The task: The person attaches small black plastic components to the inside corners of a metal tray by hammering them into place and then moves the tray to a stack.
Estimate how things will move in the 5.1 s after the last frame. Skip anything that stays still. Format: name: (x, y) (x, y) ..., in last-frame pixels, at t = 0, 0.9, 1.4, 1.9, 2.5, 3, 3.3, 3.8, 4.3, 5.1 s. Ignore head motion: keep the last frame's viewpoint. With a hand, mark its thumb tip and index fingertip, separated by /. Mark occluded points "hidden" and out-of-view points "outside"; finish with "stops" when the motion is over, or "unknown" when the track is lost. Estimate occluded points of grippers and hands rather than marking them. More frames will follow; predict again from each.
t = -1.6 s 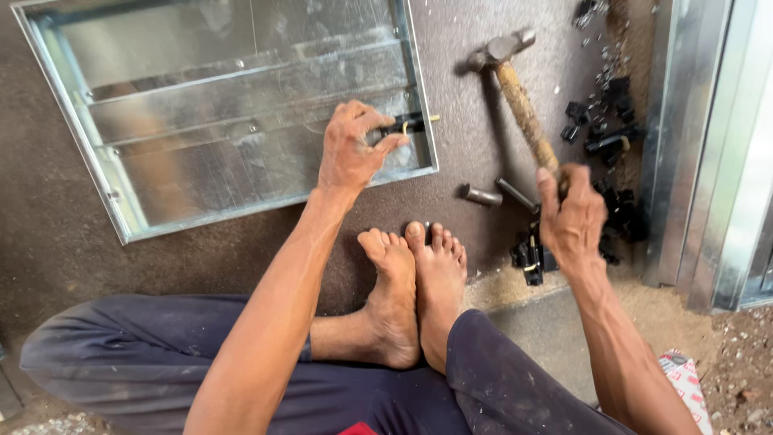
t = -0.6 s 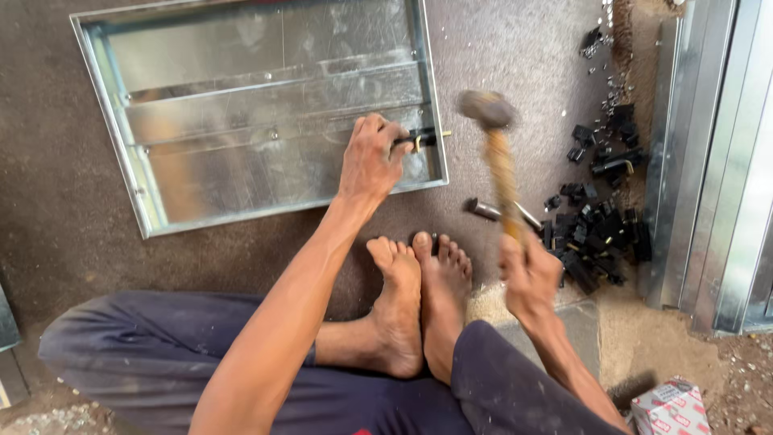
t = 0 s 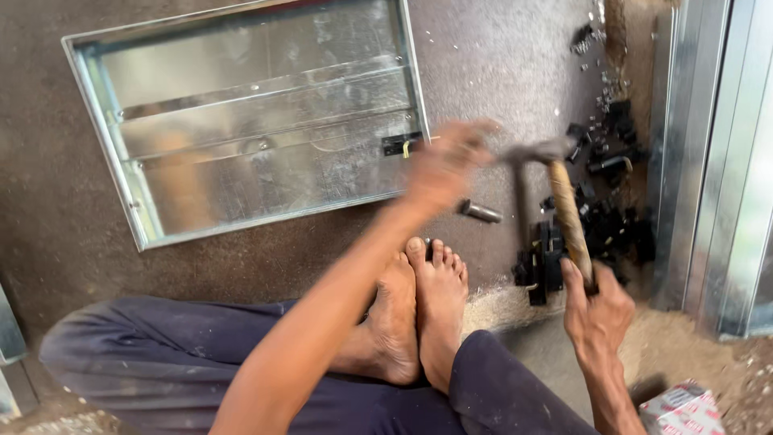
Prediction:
ball-peen hammer with wooden handle: (564, 208) (551, 207) (559, 187) (549, 156) (546, 213) (512, 213) (503, 221) (604, 184) (504, 180) (550, 224)
thin steel punch: (477, 145) (417, 110) (420, 124) (425, 127) (509, 173) (570, 207) stops
short thick steel cylinder: (481, 213) (481, 213) (481, 213) (481, 213) (492, 207) (401, 103) (418, 122) (422, 119) (425, 123) (526, 277)
left hand: (471, 149)/(487, 139) (423, 122)/(422, 104) (419, 128)/(422, 109) (419, 132)/(426, 115) (465, 225)/(482, 213) (416, 114)/(415, 100) (419, 134)/(423, 112) (413, 134)/(420, 112) (422, 124)/(424, 104) (427, 196)/(402, 123)
right hand: (569, 266)/(589, 264) (451, 180)/(473, 160) (561, 241)/(555, 254) (539, 232)/(524, 244) (549, 249)/(542, 281) (526, 269)/(518, 284) (523, 276)/(514, 286) (525, 242)/(514, 244) (494, 227)/(496, 234) (590, 50)/(600, 44)

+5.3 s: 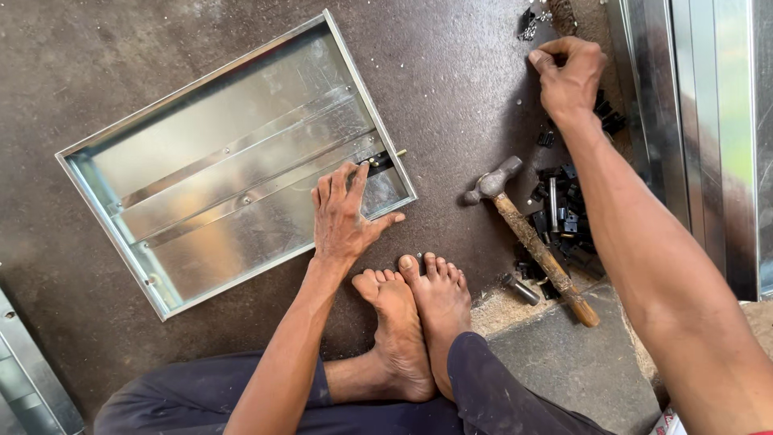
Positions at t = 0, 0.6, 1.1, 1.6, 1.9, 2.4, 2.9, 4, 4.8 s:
galvanized metal tray: (239, 163) (253, 160) (239, 167) (232, 170) (228, 178) (222, 185) (206, 188) (179, 208) (179, 208)
ball-peen hammer with wooden handle: (528, 238) (528, 238) (505, 234) (503, 204) (439, 196) (447, 194) (436, 202) (521, 142) (484, 165)
black latch with brass pin: (376, 164) (387, 132) (370, 138) (370, 140) (362, 145) (357, 149) (346, 152) (333, 174) (333, 174)
left hand: (406, 221)/(365, 165) (372, 209)/(353, 206) (366, 214)/(357, 205) (372, 214)/(365, 205) (373, 213)/(367, 205) (375, 214)/(371, 202) (371, 213)/(367, 202) (371, 137)/(343, 132) (375, 137)/(354, 128)
right hand: (538, 58)/(541, 54) (431, 187)/(429, 178) (520, 242)/(535, 221) (513, 272)/(520, 262) (463, 253)/(474, 268) (466, 253)/(475, 277) (456, 251)/(469, 274) (503, 255)/(494, 269) (464, 243)/(464, 260)

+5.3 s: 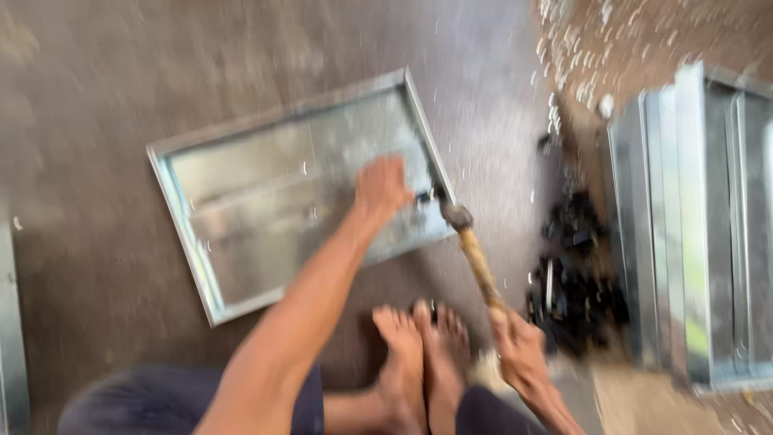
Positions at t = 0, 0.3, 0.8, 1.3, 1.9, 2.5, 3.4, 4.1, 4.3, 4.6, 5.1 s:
galvanized metal tray: (304, 193) (304, 193) (434, 127) (322, 215) (314, 216) stops
ball-peen hammer with wooden handle: (479, 263) (511, 250) (516, 272) (516, 272) (516, 272) (516, 272) (516, 272) (516, 272) (516, 272) (523, 272) (481, 222)
black latch with brass pin: (428, 196) (428, 196) (329, 198) (221, 200) (210, 192) stops
black latch with brass pin: hidden hidden hidden hidden hidden (388, 179) (401, 156) (423, 148) (424, 149) (422, 153) (423, 161)
left hand: (419, 194)/(405, 177) (436, 184)/(405, 169) (414, 154)/(391, 128) (408, 288)/(394, 274) (426, 302)/(417, 272) (371, 197)/(371, 164) (390, 180)/(386, 164) (411, 169)/(407, 154) (413, 169)/(409, 156) (414, 174)/(410, 161) (409, 171)/(408, 170)
right hand: (502, 306)/(504, 323) (530, 298)/(546, 302) (436, 246)/(455, 207) (472, 271)/(467, 258) (614, 285)/(604, 271) (557, 165)/(562, 156) (434, 160)/(428, 152) (432, 173)/(440, 172) (457, 198)/(471, 182) (522, 286)/(544, 281) (484, 244)/(483, 259)

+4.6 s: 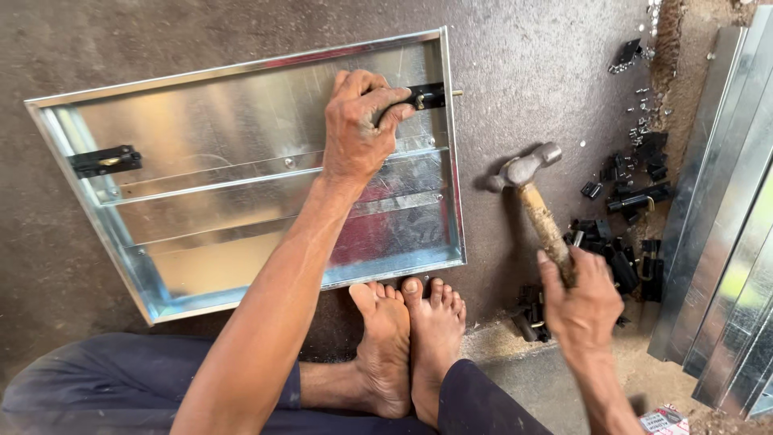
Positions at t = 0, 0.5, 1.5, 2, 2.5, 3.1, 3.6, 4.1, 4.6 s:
ball-peen hammer with wooden handle: (543, 224) (502, 167) (708, 215) (580, 215) (521, 143) (517, 151) (584, 218) (539, 235) (547, 246)
black latch with brass pin: (423, 97) (428, 102) (440, 104) stops
thin steel punch: (577, 240) (577, 240) (492, 140) (426, 62) (433, 73) (452, 83) (576, 230) stops
short thick steel cylinder: (524, 325) (524, 325) (524, 325) (524, 325) (524, 325) (524, 325) (492, 222) (441, 61) (435, 76)
left hand: (415, 113)/(410, 94) (410, 106)/(408, 105) (543, 251)/(551, 250) (433, 79)/(435, 60) (427, 81)/(439, 63) (436, 92)/(452, 81) (520, 314)/(526, 315) (447, 97)/(450, 69) (425, 75)/(438, 51)
right hand: (540, 258)/(569, 252) (500, 215)/(497, 226) (672, 285)/(623, 290) (571, 276)/(556, 293) (580, 190)/(619, 197) (541, 224)/(534, 244) (579, 258)/(565, 284) (543, 280)/(539, 306) (550, 283)/(544, 312)

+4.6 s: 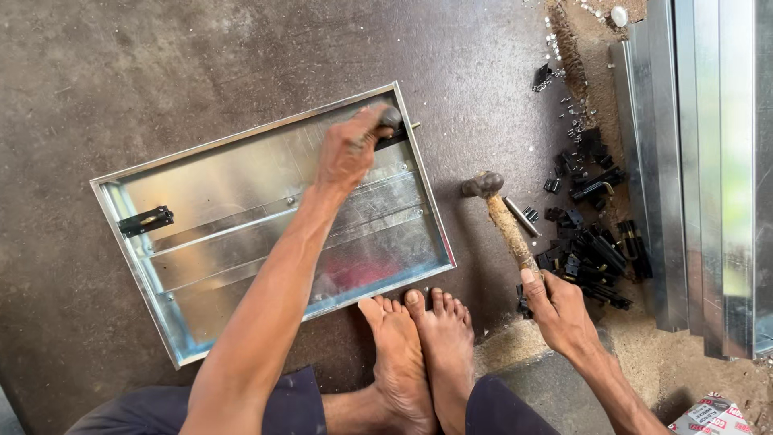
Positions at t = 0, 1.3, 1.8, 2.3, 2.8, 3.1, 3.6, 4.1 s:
galvanized metal tray: (278, 226) (278, 226) (278, 226) (278, 226) (283, 177) (292, 215) (308, 217) (311, 215)
ball-peen hammer with wooden handle: (507, 230) (487, 210) (539, 270) (539, 270) (539, 270) (532, 273) (525, 276) (468, 195)
black latch with brass pin: (146, 222) (146, 222) (146, 222) (146, 222) (121, 235) (130, 252) (169, 256) (165, 244)
black latch with brass pin: (390, 137) (390, 137) (390, 137) (390, 137) (404, 109) (394, 122) (388, 124) (397, 120)
short thick steel cylinder: (389, 120) (380, 124) (574, 129) stops
left hand: (380, 120)/(386, 100) (389, 118)/(383, 114) (386, 141)/(368, 135) (356, 247)/(349, 245) (314, 247)/(295, 252) (352, 291)/(331, 307) (389, 293)/(371, 293) (378, 127)/(338, 81)
right hand: (529, 271)/(536, 303) (510, 254)/(518, 270) (572, 105)/(580, 94) (575, 166)/(575, 161) (419, 168)/(408, 159) (450, 202)/(457, 179) (542, 302)/(567, 282) (503, 252)/(511, 259)

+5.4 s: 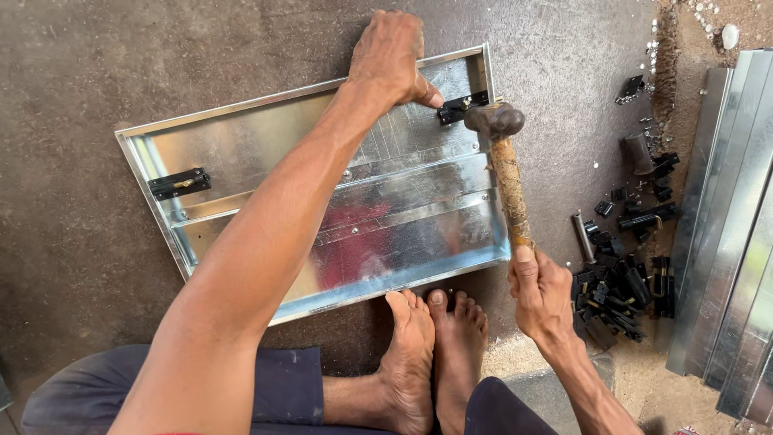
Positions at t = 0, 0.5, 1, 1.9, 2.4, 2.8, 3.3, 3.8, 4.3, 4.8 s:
galvanized metal tray: (333, 191) (335, 187) (335, 180) (331, 184) (325, 193) (312, 219) (16, 390) outside outside outside
ball-peen hammer with wooden handle: (508, 184) (500, 178) (565, 147) (553, 202) (540, 205) (508, 205) stops
black latch with brass pin: (179, 184) (183, 179) (185, 173) (188, 171) (183, 204) (124, 237) outside outside outside hidden
black latch with brass pin: (461, 109) (458, 106) (457, 98) (460, 100) (428, 79) (416, 112) (213, 279) outside outside hidden
left hand: (442, 100)/(413, 49) (438, 101)/(413, 38) (438, 108)/(412, 34) (445, 96)/(428, 68) (418, 80)/(384, 58) (337, 326)/(365, 314) outside outside outside outside
right hand: (522, 249)/(513, 278) (522, 245)/(511, 272) (564, 246)/(539, 268) (557, 266)/(544, 289) (533, 256)/(553, 230) (441, 292)/(441, 267) (349, 394)/(328, 380) (205, 368)/(194, 359) (219, 266)/(217, 254) (236, 347)/(234, 328)

